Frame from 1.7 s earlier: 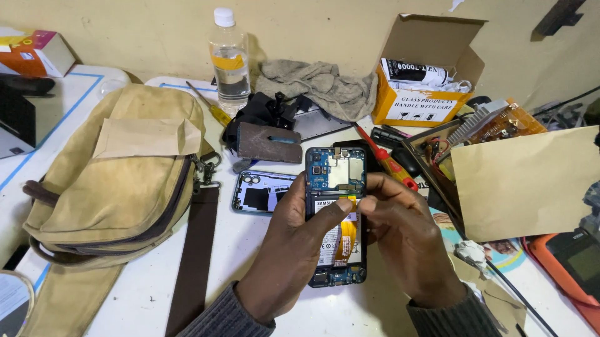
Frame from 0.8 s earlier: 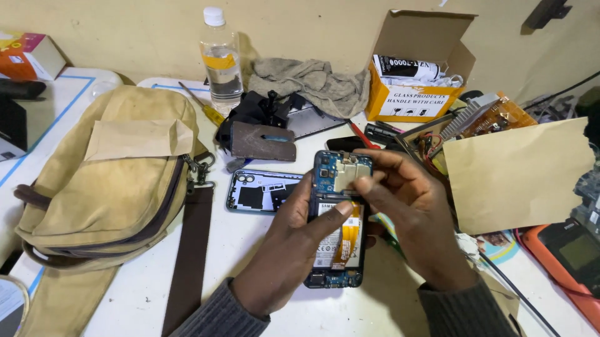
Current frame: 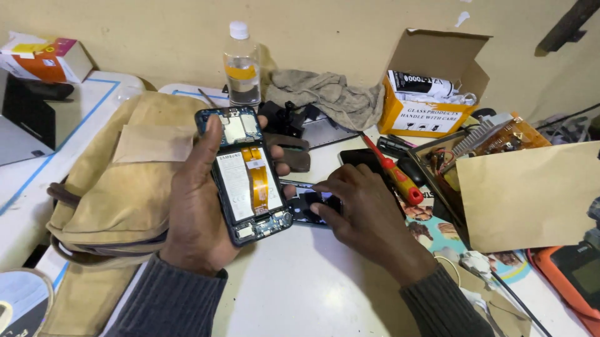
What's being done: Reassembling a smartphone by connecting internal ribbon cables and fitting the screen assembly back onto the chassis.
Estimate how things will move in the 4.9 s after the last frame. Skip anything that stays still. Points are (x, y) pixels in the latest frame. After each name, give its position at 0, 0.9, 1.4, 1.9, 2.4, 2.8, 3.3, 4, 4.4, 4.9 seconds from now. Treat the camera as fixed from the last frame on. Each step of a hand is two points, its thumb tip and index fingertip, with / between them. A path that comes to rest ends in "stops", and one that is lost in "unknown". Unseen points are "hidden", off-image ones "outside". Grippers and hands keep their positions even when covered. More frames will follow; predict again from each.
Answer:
opened Samsung smartphone: (244, 176) (247, 177) (317, 223) (331, 236) (330, 235) (329, 235) (331, 236) (335, 240) (339, 240) (340, 243)
black plastic motherboard cover: (306, 203) (303, 188) (382, 160) (385, 166) (356, 187) (351, 187) (352, 189) (358, 193) stops
left hand: (212, 121)/(264, 122) (206, 121)/(267, 124) (312, 167)/(347, 186) (303, 171)/(372, 198) (300, 168)/(357, 171) (343, 195)/(351, 183) (340, 191)/(349, 189) (350, 199)/(363, 192) (348, 192)/(371, 194) (343, 191)/(365, 198)
right hand: (315, 209)/(315, 190) (321, 192)/(326, 191) (388, 184)/(400, 182) (380, 191)/(391, 164) (358, 215)/(361, 187) (355, 215)/(355, 184) (369, 205)/(356, 185) (386, 199)/(387, 185) (386, 201)/(387, 187) (387, 195)/(374, 179)

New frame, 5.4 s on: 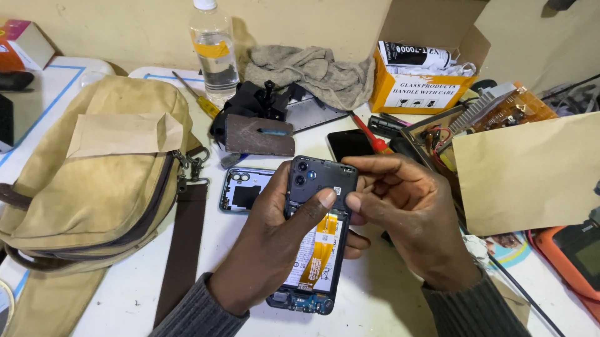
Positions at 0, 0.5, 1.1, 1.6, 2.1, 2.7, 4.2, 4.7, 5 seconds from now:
opened Samsung smartphone: (313, 236) (318, 240) (323, 237) (328, 241) (328, 241) (336, 256) (333, 250) (318, 238) (329, 235)
black plastic motherboard cover: (322, 183) (328, 190) (333, 199) (339, 204) (331, 205) (348, 221) (346, 200) (329, 182) (339, 190)
left hand: (332, 194)/(336, 174) (341, 197)/(340, 185) (342, 205)/(348, 191) (352, 209)/(351, 206) (350, 210)/(362, 199) (338, 204)/(379, 188) (358, 213)/(374, 194) (335, 200)/(343, 180) (343, 212)/(354, 185)
right hand: (350, 199)/(349, 162) (368, 183)/(359, 174) (372, 184)/(366, 186) (362, 181)/(360, 187) (350, 192)/(336, 174) (344, 194)/(343, 185) (343, 206)/(332, 163) (358, 202)/(357, 158) (386, 180)/(367, 167)

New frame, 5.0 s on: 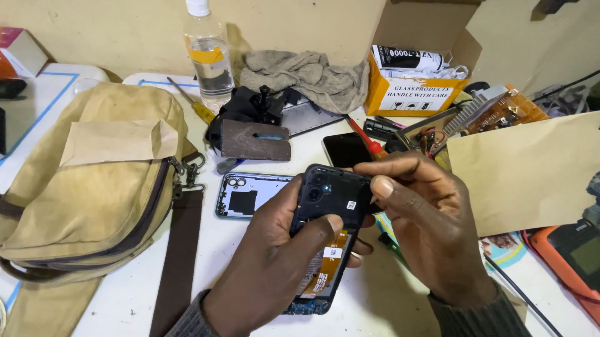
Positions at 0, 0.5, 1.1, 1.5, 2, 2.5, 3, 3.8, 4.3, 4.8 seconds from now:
opened Samsung smartphone: (325, 241) (336, 249) (324, 251) (307, 235) (254, 213) (270, 198) (286, 189) (283, 193) (314, 211) (306, 204)
black plastic motherboard cover: (335, 195) (346, 211) (336, 196) (310, 179) (238, 162) hidden hidden hidden hidden hidden
left hand: (339, 217)/(350, 190) (346, 232)/(362, 167) (332, 199)/(350, 166) (307, 182)/(317, 143) (204, 151)/(258, 146) (250, 155)/(255, 139) (274, 171)/(279, 158) (298, 187)/(289, 159) (348, 235)/(328, 161) (352, 228)/(311, 132)
right hand: (381, 184)/(363, 172) (375, 195)/(379, 190) (370, 183)/(359, 172) (346, 192)/(348, 149) (292, 226)/(300, 212) (292, 228)/(294, 216) (327, 195)/(318, 163) (308, 226)/(306, 196) (344, 204)/(344, 210) (340, 203)/(341, 207)

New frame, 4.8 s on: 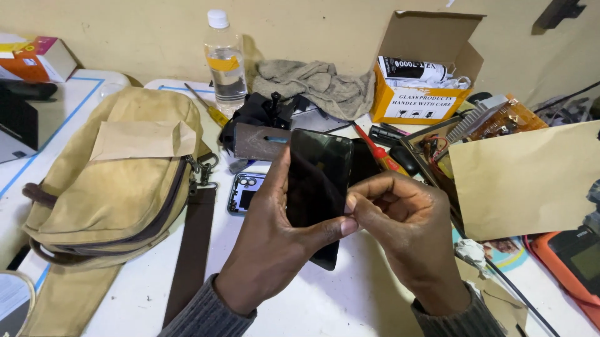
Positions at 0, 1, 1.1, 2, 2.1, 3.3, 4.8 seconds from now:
opened Samsung smartphone: (317, 198) (321, 203) (329, 208) (339, 241) (341, 244) (349, 247) (358, 232)
left hand: (359, 218)/(323, 132) (359, 219)/(330, 141) (358, 231)/(312, 141) (310, 200)/(321, 180) (309, 203)/(323, 181) (316, 217)/(332, 196) (371, 234)/(362, 217)
right hand: (348, 200)/(348, 203) (357, 194)/(350, 192) (370, 184)/(366, 158) (377, 211)/(375, 181) (379, 214)/(381, 180) (387, 214)/(385, 193) (376, 222)/(378, 187)

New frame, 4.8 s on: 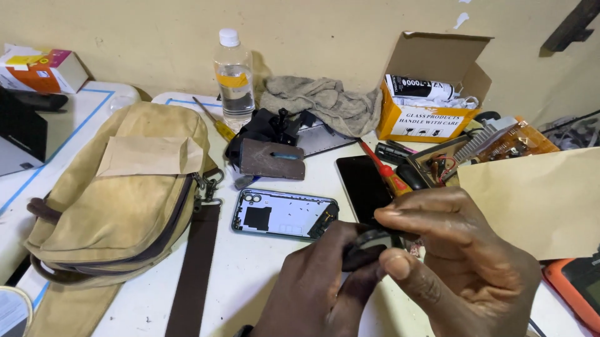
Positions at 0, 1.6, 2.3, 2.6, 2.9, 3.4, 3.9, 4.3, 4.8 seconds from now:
opened Samsung smartphone: (368, 260) hidden hidden (393, 280) (358, 289) (352, 294) (342, 287) (290, 231) (285, 235)
left hand: (381, 262)/(371, 242) (279, 176)/(285, 172) (396, 268)/(384, 238) (401, 280)/(381, 248) (377, 277)/(373, 228) (323, 219)/(347, 263) (304, 203)/(319, 234) (300, 191)/(283, 172) (308, 199)/(286, 181)

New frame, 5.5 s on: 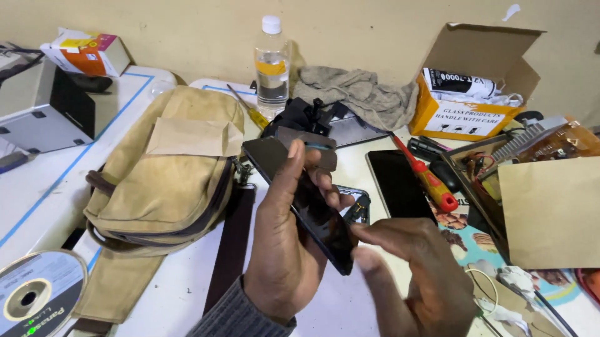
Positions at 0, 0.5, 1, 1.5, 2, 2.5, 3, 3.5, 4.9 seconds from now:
opened Samsung smartphone: (302, 204) (311, 200) (318, 208) (336, 223) (372, 200) (300, 182) (325, 176) (375, 217) (379, 223)
left hand: (295, 145)/(318, 159) (248, 163)/(326, 163) (261, 165)/(316, 167) (283, 169)/(322, 170) (355, 173)/(391, 165) (323, 160)/(307, 165) (361, 187)/(330, 144) (401, 220)/(392, 189) (418, 247)/(396, 192)
right hand: (356, 245)/(357, 226) (334, 251)/(343, 251) (331, 247)/(354, 237) (354, 238)/(356, 221) (398, 209)/(386, 205) (337, 254)/(347, 226) (367, 231)/(363, 226) (413, 215)/(403, 213) (414, 223)/(417, 234)

